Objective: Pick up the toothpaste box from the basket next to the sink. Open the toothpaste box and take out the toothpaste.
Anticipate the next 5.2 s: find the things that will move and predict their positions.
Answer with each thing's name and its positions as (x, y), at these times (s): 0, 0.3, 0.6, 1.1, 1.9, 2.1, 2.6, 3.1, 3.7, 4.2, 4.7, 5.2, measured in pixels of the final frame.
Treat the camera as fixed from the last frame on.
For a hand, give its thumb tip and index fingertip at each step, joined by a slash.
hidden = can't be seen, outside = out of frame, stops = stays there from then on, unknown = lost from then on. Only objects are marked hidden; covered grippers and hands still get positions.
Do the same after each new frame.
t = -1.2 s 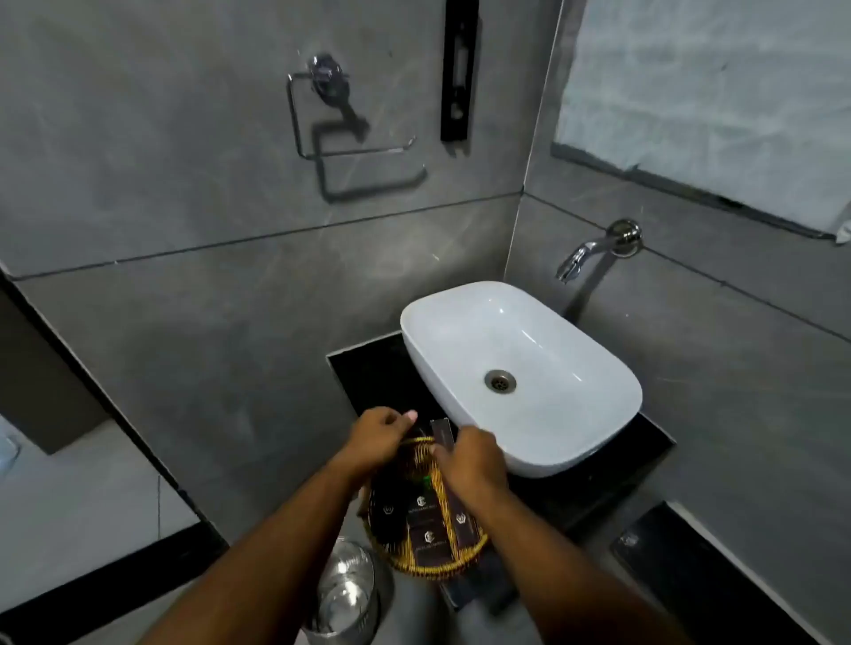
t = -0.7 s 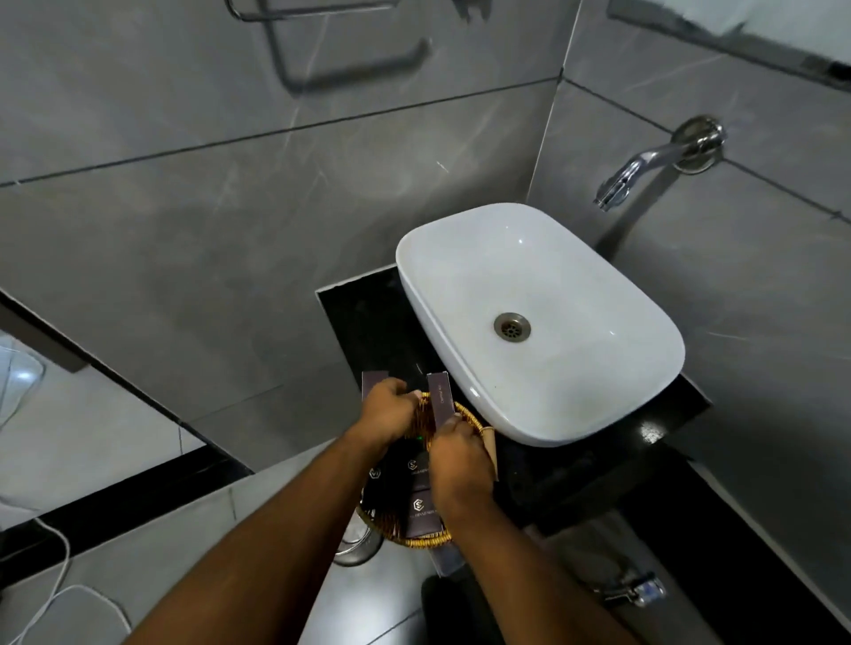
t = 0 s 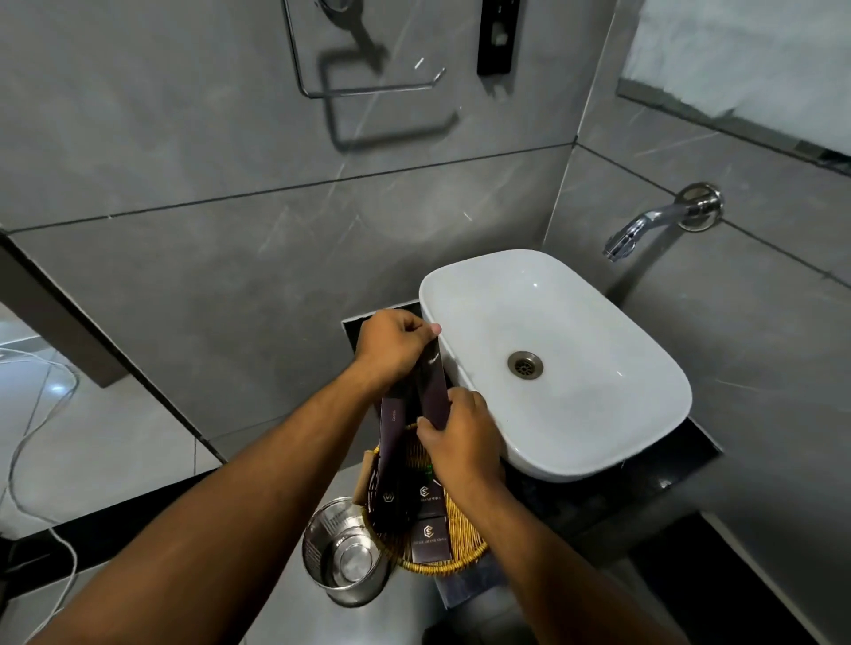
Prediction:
long dark brown toothpaste box: (432, 396) (430, 392) (418, 405) (416, 439) (370, 375) (375, 331) (417, 311) (423, 302) (426, 303) (406, 288) (393, 284) (340, 322)
small red and blue toothpaste tube: hidden hidden hidden hidden hidden hidden hidden hidden hidden (454, 390) (454, 399) (475, 416)
left hand: (438, 323)/(432, 348) (422, 298)/(421, 326) (433, 361)/(430, 351) (439, 382)/(436, 355) (335, 364)/(347, 341) (336, 288)/(310, 280) (443, 317)/(431, 300) (455, 316)/(446, 298) (453, 310)/(443, 296) (437, 296)/(426, 288) (420, 290)/(414, 284) (355, 309)/(346, 311)
right hand: (418, 414)/(446, 393) (413, 412)/(443, 386) (406, 431)/(426, 401) (416, 351)/(404, 336) (456, 381)/(447, 376) (454, 370)/(444, 356) (455, 386)/(436, 370) (454, 382)/(432, 370) (460, 373)/(438, 362) (461, 364)/(439, 369) (459, 367)/(432, 384) (467, 415)/(466, 409)

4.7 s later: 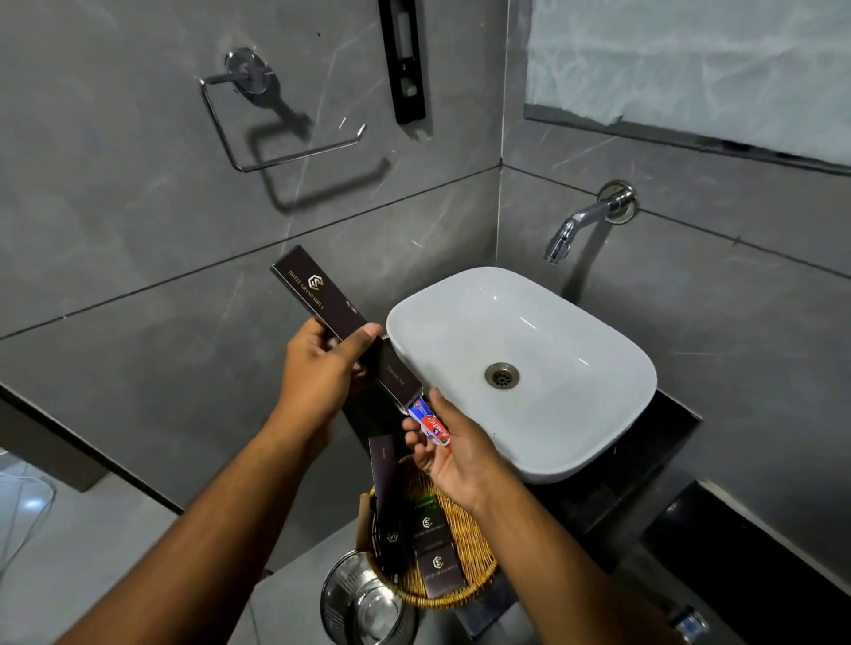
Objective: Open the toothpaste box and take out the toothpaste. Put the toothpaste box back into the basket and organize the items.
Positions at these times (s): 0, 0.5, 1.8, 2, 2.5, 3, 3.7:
long dark brown toothpaste box: (347, 327) (308, 372) (333, 578) hidden hidden hidden hidden
small red and blue toothpaste tube: (431, 423) (456, 435) (447, 486) (451, 483) (459, 454) (476, 480) (469, 538)
white toothbrush: hidden (420, 417) (415, 476) (421, 478) (443, 502) (461, 518) (449, 507)
left hand: (374, 327)/(368, 323) (321, 357)/(313, 360) (301, 523)/(307, 518) (361, 444)/(372, 425) (446, 500)/(453, 494) (459, 510)/(459, 512) (430, 478)/(438, 481)
right hand: (430, 391)/(407, 413) (447, 435)/(446, 430) (441, 481)/(440, 483) (448, 480)/(444, 480) (455, 456)/(461, 447) (474, 485)/(472, 482) (458, 526)/(460, 503)

